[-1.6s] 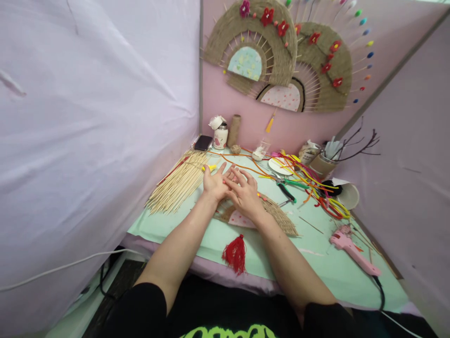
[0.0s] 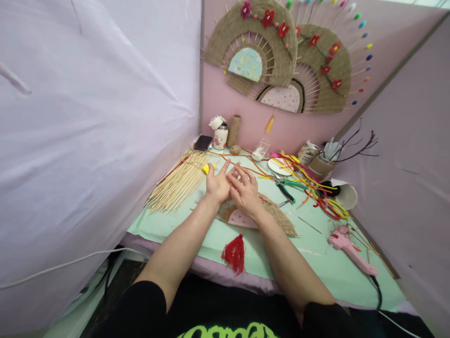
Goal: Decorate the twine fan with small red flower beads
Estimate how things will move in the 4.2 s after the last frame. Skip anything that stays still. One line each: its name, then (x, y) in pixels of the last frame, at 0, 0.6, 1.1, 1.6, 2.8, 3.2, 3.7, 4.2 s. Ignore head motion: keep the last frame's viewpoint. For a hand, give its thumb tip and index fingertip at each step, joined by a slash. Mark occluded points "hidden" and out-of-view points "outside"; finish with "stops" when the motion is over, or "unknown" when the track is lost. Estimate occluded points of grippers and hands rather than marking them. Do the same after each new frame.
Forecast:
left hand: (210, 161)/(229, 157) (210, 162)/(229, 158) (218, 164)/(238, 164) (216, 163)/(236, 162) (199, 159)/(214, 156) stops
right hand: (231, 187)/(226, 176) (232, 186)/(227, 175) (229, 188)/(224, 178) (230, 185)/(228, 183) (235, 189)/(232, 194) (234, 190)/(232, 194) (238, 189)/(233, 191) (241, 191)/(233, 190)

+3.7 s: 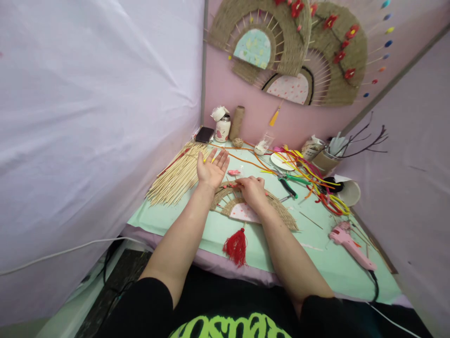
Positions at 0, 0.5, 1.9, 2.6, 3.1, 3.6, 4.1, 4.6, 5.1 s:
left hand: (201, 151)/(216, 148) (202, 151)/(215, 147) (207, 152)/(216, 149) (210, 153)/(217, 150) (210, 153)/(216, 151) (215, 154)/(219, 151) (241, 174)/(237, 167) (242, 171)/(243, 164) (241, 172)/(242, 171)
right hand: (240, 183)/(234, 185) (243, 185)/(235, 183) (240, 187)/(233, 190) (239, 187)/(234, 190) (241, 187)/(234, 179) (243, 185)/(236, 177) (255, 175)/(250, 168) (258, 172)/(248, 167) (246, 173)/(241, 171)

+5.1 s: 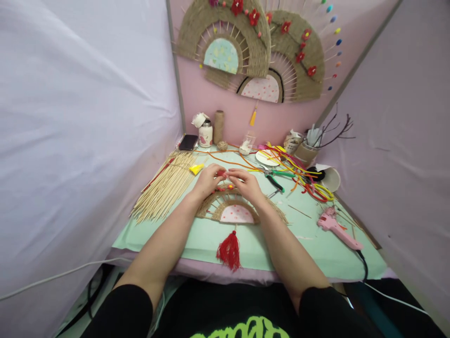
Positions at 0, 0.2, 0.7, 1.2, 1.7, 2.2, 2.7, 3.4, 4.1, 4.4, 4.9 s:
small clear bag of red bead material: (222, 174) (223, 175) (226, 171) (226, 175) (228, 175) (228, 173) (230, 174) (229, 172) (232, 170) (231, 172) (229, 173)
left hand: (226, 176)/(227, 175) (227, 177)/(227, 175) (229, 171)/(227, 170) (226, 166)/(224, 178) (228, 171)/(225, 173) (227, 169)/(225, 173) (229, 171)/(226, 173) (231, 175)/(231, 171) (230, 172)/(227, 171) (227, 172)/(228, 174) (223, 172)/(224, 175)
right hand: (230, 176)/(225, 175) (233, 176)/(229, 174) (238, 172)/(234, 171) (232, 174)/(234, 175) (233, 172)/(232, 177) (235, 172)/(232, 175) (233, 173)/(233, 176) (233, 172)/(233, 172) (238, 170)/(240, 171) (235, 171)/(238, 174) (234, 172)/(236, 175)

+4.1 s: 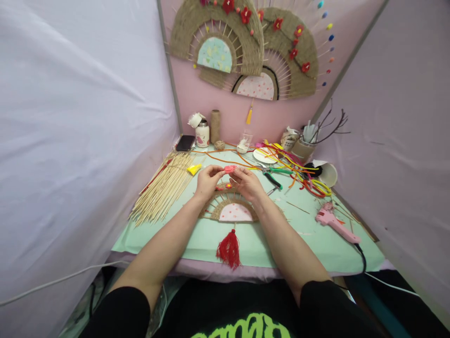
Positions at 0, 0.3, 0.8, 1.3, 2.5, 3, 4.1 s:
right hand: (235, 169)/(237, 170) (232, 170)/(235, 173) (231, 171)/(233, 174) (232, 172)/(233, 175) (232, 170)/(231, 170) (233, 170)/(229, 169) (232, 180)/(223, 174)

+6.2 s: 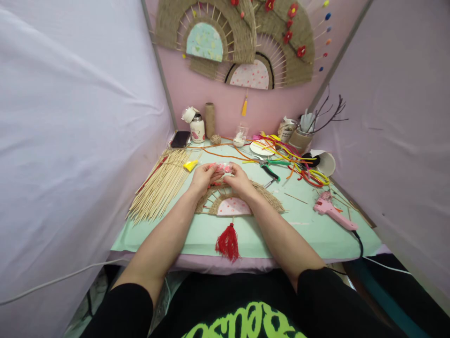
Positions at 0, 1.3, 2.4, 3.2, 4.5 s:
small clear bag of red bead material: (222, 169) (219, 170) (220, 171) (220, 172) (214, 179)
left hand: (219, 163)/(218, 166) (224, 170)/(216, 168) (224, 170)/(214, 168) (224, 173)/(215, 170) (214, 162)/(211, 158)
right hand: (225, 178)/(223, 169) (222, 171)/(223, 167) (221, 172)/(223, 170) (222, 173)/(225, 171) (227, 169)/(223, 166)

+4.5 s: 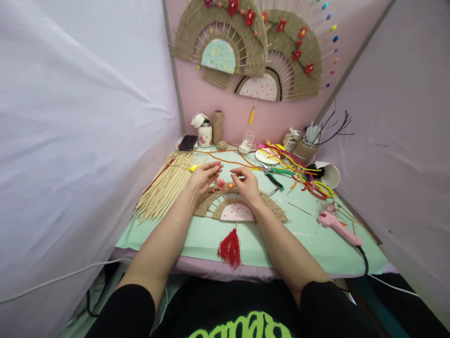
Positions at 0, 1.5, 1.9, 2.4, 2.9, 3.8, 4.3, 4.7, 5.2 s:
small clear bag of red bead material: (221, 183) (218, 174) stops
left hand: (221, 167)/(219, 163) (208, 160)/(207, 163) (213, 169)/(219, 166) (219, 170)/(225, 170) (227, 177)/(225, 176) (205, 161)/(206, 163) (210, 168)/(212, 166) (211, 168)/(212, 166) (210, 172)/(210, 163)
right hand: (234, 174)/(230, 172) (221, 174)/(219, 176) (226, 170)/(223, 170) (226, 177)/(224, 178) (227, 178)/(227, 179) (224, 164)/(221, 166) (222, 165)/(220, 167) (222, 169)/(222, 170) (226, 168)/(224, 168)

